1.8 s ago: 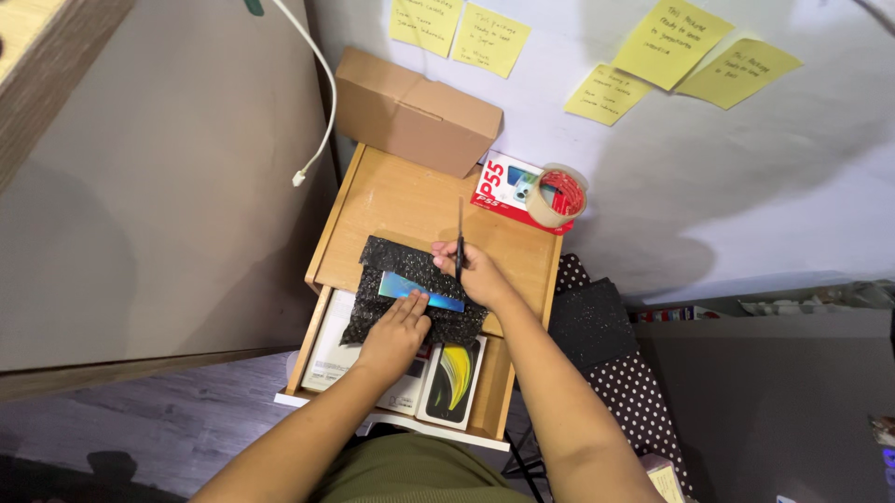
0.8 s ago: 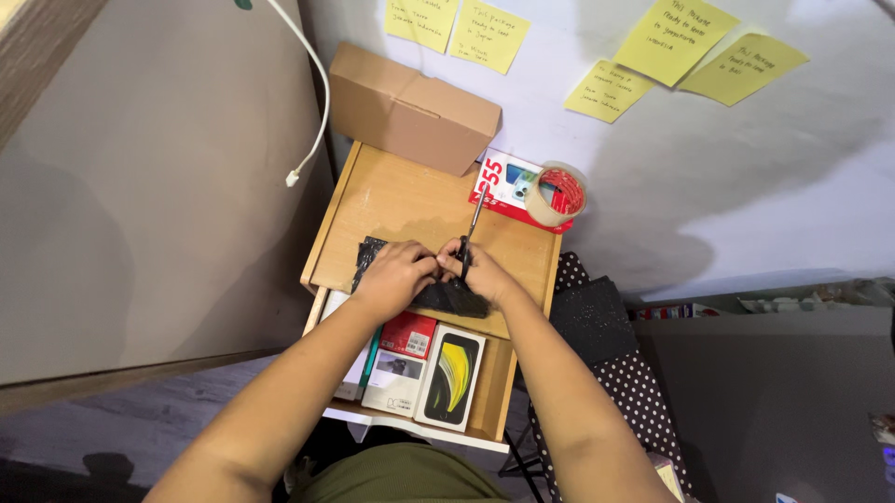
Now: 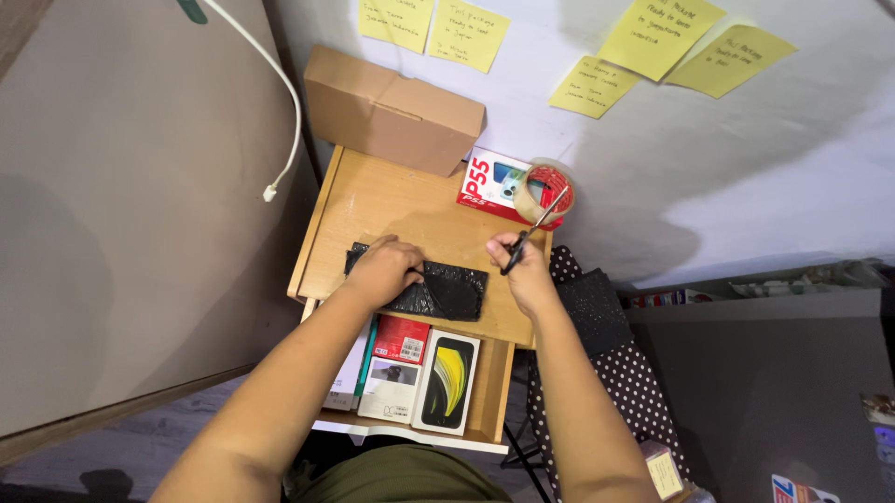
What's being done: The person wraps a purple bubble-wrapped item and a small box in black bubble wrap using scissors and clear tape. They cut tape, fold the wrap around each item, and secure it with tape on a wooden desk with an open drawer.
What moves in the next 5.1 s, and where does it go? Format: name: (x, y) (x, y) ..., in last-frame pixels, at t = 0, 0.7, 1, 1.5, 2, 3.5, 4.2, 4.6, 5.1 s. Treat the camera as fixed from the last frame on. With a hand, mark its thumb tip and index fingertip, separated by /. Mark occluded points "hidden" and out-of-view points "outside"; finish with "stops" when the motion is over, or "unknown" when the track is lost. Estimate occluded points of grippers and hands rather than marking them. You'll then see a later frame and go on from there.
black-handled scissors: (529, 235) (490, 264) (488, 266) (486, 258) (490, 248) (447, 238) (457, 239) (445, 247) (490, 240)
left hand: (420, 280)/(417, 270) (419, 275)/(432, 258) (421, 271)/(429, 253) (428, 298)/(436, 277) (446, 313)/(459, 282) (453, 338)/(462, 282) (449, 341)/(461, 282) (448, 342)/(461, 279) (457, 324)/(460, 264)
right hand: (488, 244)/(489, 244) (464, 278)/(481, 262) (462, 276)/(482, 263) (462, 274)/(482, 263) (476, 263)/(484, 263) (455, 260)/(465, 249) (468, 266)/(470, 254) (450, 271)/(463, 257) (471, 250)/(473, 245)

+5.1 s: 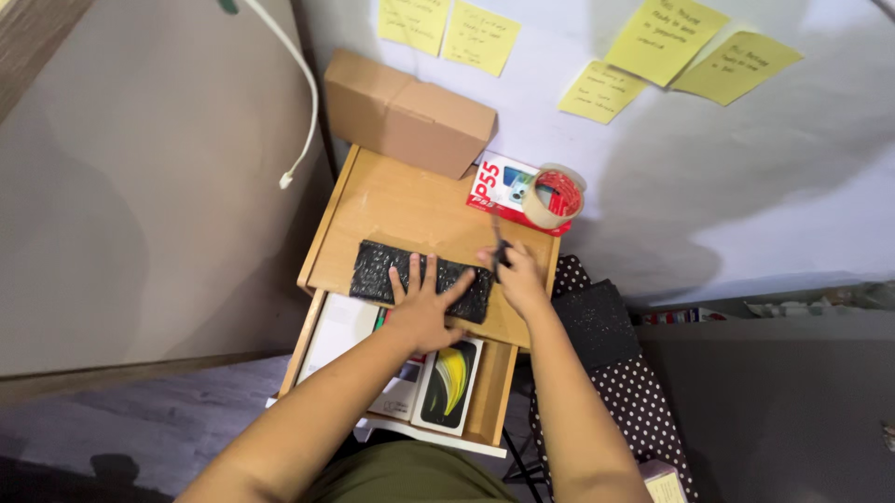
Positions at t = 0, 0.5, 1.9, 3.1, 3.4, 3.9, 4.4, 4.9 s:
black-handled scissors: (499, 249) (561, 195) (484, 244) (536, 309) (510, 332) (507, 327) (514, 323) (521, 319)
roll of clear tape: (554, 197) (559, 203) (426, 283) (411, 323) (414, 326) (418, 338) (428, 333) (432, 332)
left hand: (463, 331)/(468, 271) (518, 225)/(501, 180) (442, 305)/(460, 264) (441, 253)/(456, 249) (449, 263)/(462, 263) (450, 270)/(462, 274) (463, 270)/(473, 276) (468, 266)/(479, 272)
right hand: (480, 258)/(482, 253) (549, 218)/(565, 217) (455, 272)/(460, 269) (511, 348)/(539, 348) (512, 383)/(550, 383) (512, 375)/(552, 377) (515, 363)/(537, 371) (521, 357)/(547, 368)

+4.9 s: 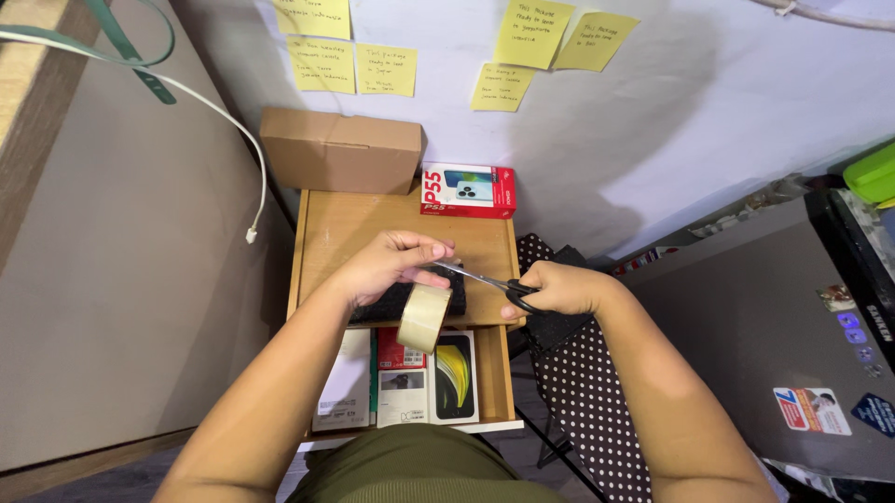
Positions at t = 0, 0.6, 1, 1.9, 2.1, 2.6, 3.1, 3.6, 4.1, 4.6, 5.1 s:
black-handled scissors: (496, 284) (495, 287) (536, 279) (462, 156) (462, 148) (477, 258) (454, 259) (415, 228) stops
roll of clear tape: (424, 317) (421, 313) (437, 288) (504, 176) (501, 169) (486, 176) stops
left hand: (436, 248)/(448, 253) (443, 247)/(455, 251) (445, 226)/(455, 224) (384, 246)/(389, 238) (382, 250)/(386, 241) (392, 255)/(386, 241) (393, 271)/(395, 266) (400, 313)/(382, 280) (407, 333)/(390, 285) (407, 336)/(390, 284) (404, 340)/(390, 285)
right hand: (506, 315)/(531, 319) (505, 319)/(533, 323) (517, 296)/(518, 305) (476, 191)/(481, 172) (474, 187)/(475, 162) (483, 290)/(500, 291) (465, 281)/(479, 277) (431, 255)/(432, 255) (379, 272)/(386, 266) (381, 275)/(389, 265) (388, 256)/(392, 256)

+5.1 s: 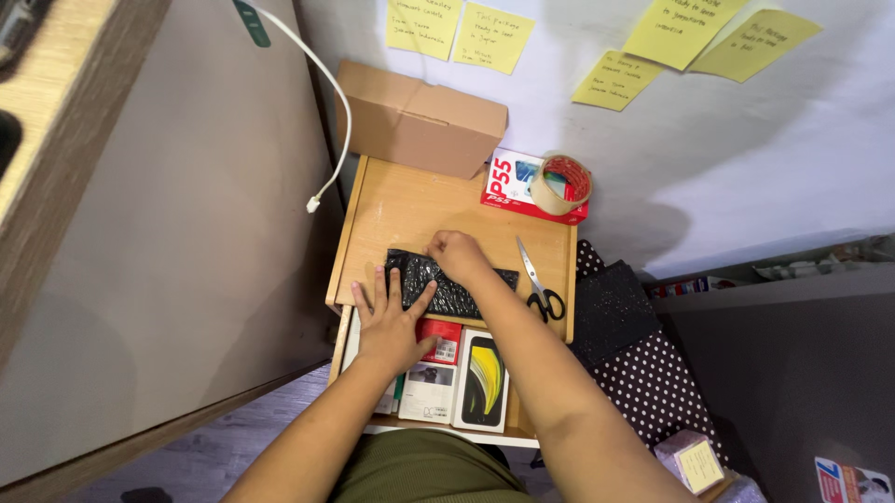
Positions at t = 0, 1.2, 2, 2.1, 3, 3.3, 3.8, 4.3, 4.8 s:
black-handled scissors: (537, 284) (537, 284) (537, 284) (537, 284) (537, 284) (537, 284) (537, 284) (537, 284) (545, 300)
roll of clear tape: (561, 184) (561, 184) (522, 218) (510, 248) (497, 338) (496, 335) (496, 327) (494, 318) (496, 310)
left hand: (438, 343)/(433, 282) (452, 309)/(449, 260) (492, 300)/(472, 243) (501, 287)/(469, 224) (513, 339)/(514, 303) (511, 327)/(509, 299) (507, 315)/(504, 287) (517, 278)/(525, 274) (505, 251)/(515, 254)
right hand: (431, 247)/(435, 248) (539, 264)/(548, 253) (524, 192)/(523, 191) (513, 219)/(510, 221) (512, 288)/(510, 282) (519, 284)/(517, 282) (524, 288)/(523, 285) (564, 279)/(581, 250) (526, 313)/(548, 306)

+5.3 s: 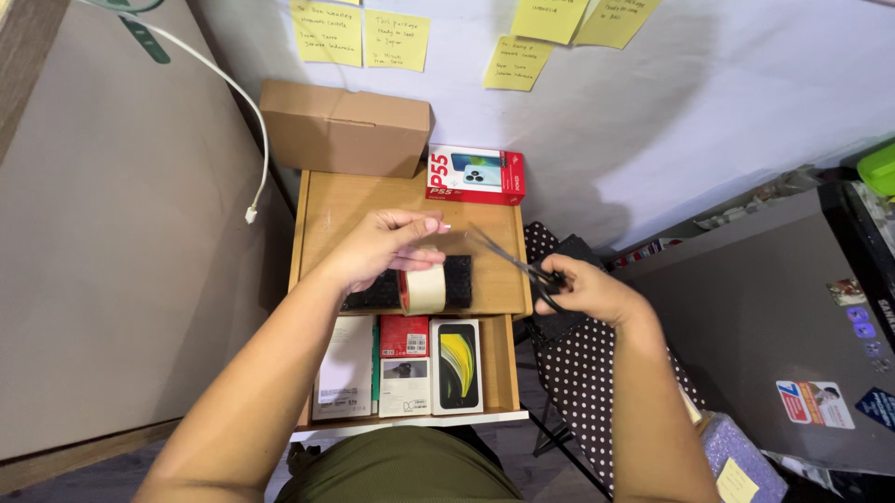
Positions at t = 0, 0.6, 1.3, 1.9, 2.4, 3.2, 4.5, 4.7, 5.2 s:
black-handled scissors: (523, 267) (506, 269) (511, 262) (509, 268) (498, 261) (484, 275) stops
roll of clear tape: (422, 288) (429, 300) (434, 296) (432, 296) (442, 281) (469, 240) (485, 162) stops
left hand: (429, 222)/(441, 222) (453, 239)/(464, 244) (456, 237)/(465, 239) (462, 239)/(473, 245) (447, 211)/(460, 218) (445, 191)/(465, 190) (440, 225)/(444, 208) (455, 240)/(461, 223) (417, 323)/(424, 236)
right hand: (538, 307)/(538, 287) (530, 305)/(539, 286) (536, 286)/(543, 278) (533, 292)/(543, 284) (499, 288)/(521, 295) (477, 238)/(474, 220) (462, 211)/(454, 205) (463, 229)/(459, 228) (515, 258)/(517, 248)

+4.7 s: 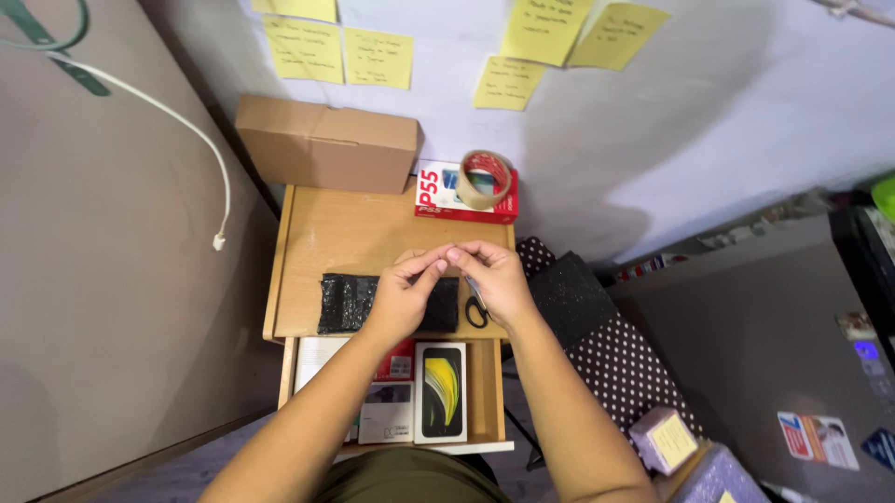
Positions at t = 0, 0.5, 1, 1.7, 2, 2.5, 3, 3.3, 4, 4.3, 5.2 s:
black bubble wrap package: (389, 303) (385, 303) (427, 280) (422, 276) (428, 278) (411, 303) (408, 292) (375, 276) (376, 268) (378, 263) (407, 294)
left hand: (443, 266)/(450, 248) (405, 345)/(414, 256) (418, 313)/(361, 243) (360, 291)/(368, 286) (373, 301)/(347, 269) (403, 312)/(397, 288) (398, 300)/(390, 264) (355, 262)/(353, 245) (365, 264)/(361, 248) (364, 263)/(357, 247) (396, 309)/(364, 273)
right hand: (453, 254)/(450, 251) (506, 282)/(510, 271) (447, 292)/(494, 253) (475, 280)/(504, 256) (459, 286)/(514, 248) (421, 311)/(464, 255) (430, 308)/(483, 262) (426, 317)/(466, 272) (432, 307)/(473, 263) (423, 313)/(465, 268) (432, 303)/(483, 264)

